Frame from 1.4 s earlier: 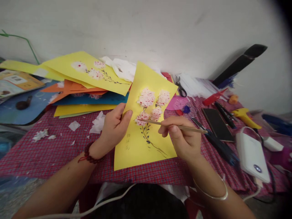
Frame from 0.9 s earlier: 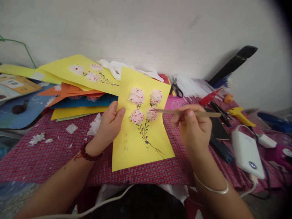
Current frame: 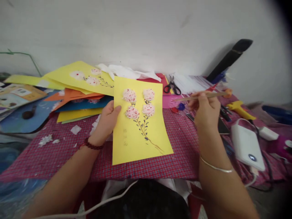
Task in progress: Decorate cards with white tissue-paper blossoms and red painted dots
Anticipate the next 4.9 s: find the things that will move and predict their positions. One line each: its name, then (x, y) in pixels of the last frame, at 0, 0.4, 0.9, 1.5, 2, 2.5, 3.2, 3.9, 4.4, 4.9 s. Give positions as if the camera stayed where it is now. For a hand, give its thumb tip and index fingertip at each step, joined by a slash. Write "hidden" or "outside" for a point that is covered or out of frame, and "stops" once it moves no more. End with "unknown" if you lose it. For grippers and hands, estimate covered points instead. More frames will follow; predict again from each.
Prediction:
thin wooden paint stick: (201, 97) (161, 116) (155, 117) (160, 113) (196, 98) (195, 98) (177, 109) (183, 106) (211, 95) (191, 103)
right hand: (198, 93)/(191, 97) (159, 115)/(154, 115) (152, 118)/(147, 118) (160, 112)/(155, 112) (197, 94)/(192, 98) (194, 93)/(189, 98) (175, 108)/(168, 108) (184, 102)/(174, 105) (213, 91)/(203, 96) (190, 99)/(186, 103)

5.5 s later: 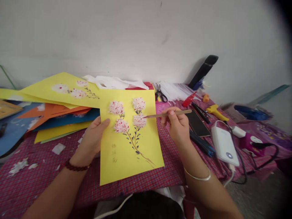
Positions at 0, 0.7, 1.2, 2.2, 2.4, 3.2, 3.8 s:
thin wooden paint stick: (168, 114) (169, 116) (160, 120) (156, 123) (159, 122) (175, 114) (177, 108)
right hand: (169, 110)/(163, 115) (169, 112)/(163, 117) (158, 118)/(153, 122) (154, 121)/(149, 123) (157, 119)/(152, 122) (175, 109)/(170, 112) (176, 106)/(174, 110)

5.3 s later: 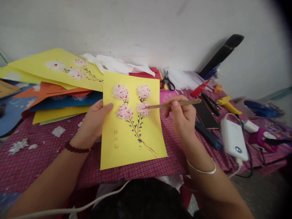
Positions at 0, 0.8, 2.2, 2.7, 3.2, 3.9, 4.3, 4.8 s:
thin wooden paint stick: (173, 105) (162, 109) (161, 110) (165, 108) (164, 107) (166, 108) (163, 109) (166, 107)
right hand: (172, 100)/(164, 105) (160, 106)/(155, 111) (159, 107)/(154, 112) (162, 104)/(156, 110) (160, 104)/(156, 110) (162, 105)/(157, 111) (159, 105)/(155, 113) (163, 103)/(159, 110)

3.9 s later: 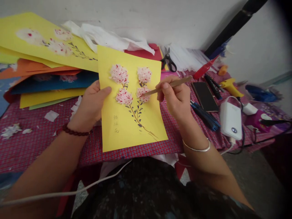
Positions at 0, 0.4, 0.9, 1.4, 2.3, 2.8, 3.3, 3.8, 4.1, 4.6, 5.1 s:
yellow card with four tissue blossoms: (132, 100) (133, 102) (132, 103) (131, 104) (130, 107) (129, 105) (129, 104) (128, 106) (127, 104) (129, 105) (130, 104)
thin wooden paint stick: (167, 86) (164, 88) (167, 87) (167, 87) (191, 77) (184, 76) (179, 79) (178, 81) (177, 79) (178, 79) (186, 77)
left hand: (116, 89)/(113, 82) (116, 90)/(114, 83) (116, 90)/(114, 83) (115, 90)/(113, 83) (116, 94)/(113, 87) (111, 89)/(109, 81) (110, 89)/(109, 81) stops
right hand: (163, 82)/(156, 92) (159, 84)/(155, 94) (164, 81)/(158, 90) (164, 81)/(159, 90) (189, 73)/(184, 79) (194, 63)/(181, 76) (182, 70)/(173, 81) (181, 69)/(172, 82) (181, 70)/(172, 82) (185, 68)/(174, 80) (191, 66)/(178, 78)

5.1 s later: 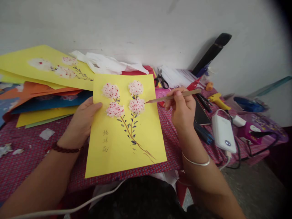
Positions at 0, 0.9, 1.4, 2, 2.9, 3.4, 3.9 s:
yellow card with four tissue blossoms: (125, 120) (124, 123) (126, 122) (127, 120) (131, 125) (79, 70) (68, 62)
thin wooden paint stick: (173, 97) (179, 95) (171, 97) (175, 95) (187, 86) (185, 87) (176, 91)
left hand: (106, 106)/(106, 98) (115, 110)/(111, 103) (113, 108)/(110, 101) (112, 107)/(109, 100) (100, 102)/(103, 98) (15, 43)/(22, 43) (18, 47)/(25, 50)
right hand: (176, 89)/(167, 97) (177, 88)/(175, 95) (176, 87)/(167, 96) (180, 85)/(171, 95) (199, 83)/(190, 84) (197, 84)/(189, 85) (187, 86)/(179, 88)

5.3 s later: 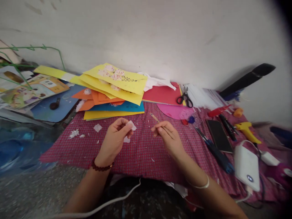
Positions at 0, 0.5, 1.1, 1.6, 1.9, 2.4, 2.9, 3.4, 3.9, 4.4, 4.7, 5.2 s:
thin wooden paint stick: (161, 124) (147, 137) (159, 141) (163, 127) (165, 127) (164, 130) (161, 131) (152, 128) (155, 126) (154, 126) (153, 127) (152, 127)
small white tissue square: (132, 126) (137, 139) (118, 149) (98, 128) (98, 127) (115, 128) (137, 130) (141, 129) (146, 131) (121, 132) (108, 133) (107, 131)
left hand: (133, 123)/(130, 126) (139, 138)/(134, 143) (118, 149)/(118, 150) (97, 121)/(98, 119) (100, 126)/(99, 126) (117, 128)/(116, 122) (136, 130)/(134, 122) (137, 130)/(139, 133) (140, 128)/(140, 127) (116, 124)/(113, 122) (113, 122)/(115, 120) (108, 134)/(108, 131)
right hand: (158, 127)/(157, 129) (137, 145)/(143, 142) (156, 141)/(152, 140) (168, 124)/(160, 125) (171, 124)/(162, 125) (171, 126)/(160, 128) (157, 130)/(153, 130) (146, 127)/(147, 129) (148, 128)/(151, 128) (153, 125)/(151, 125) (153, 125)/(150, 126) (152, 127)/(148, 127)

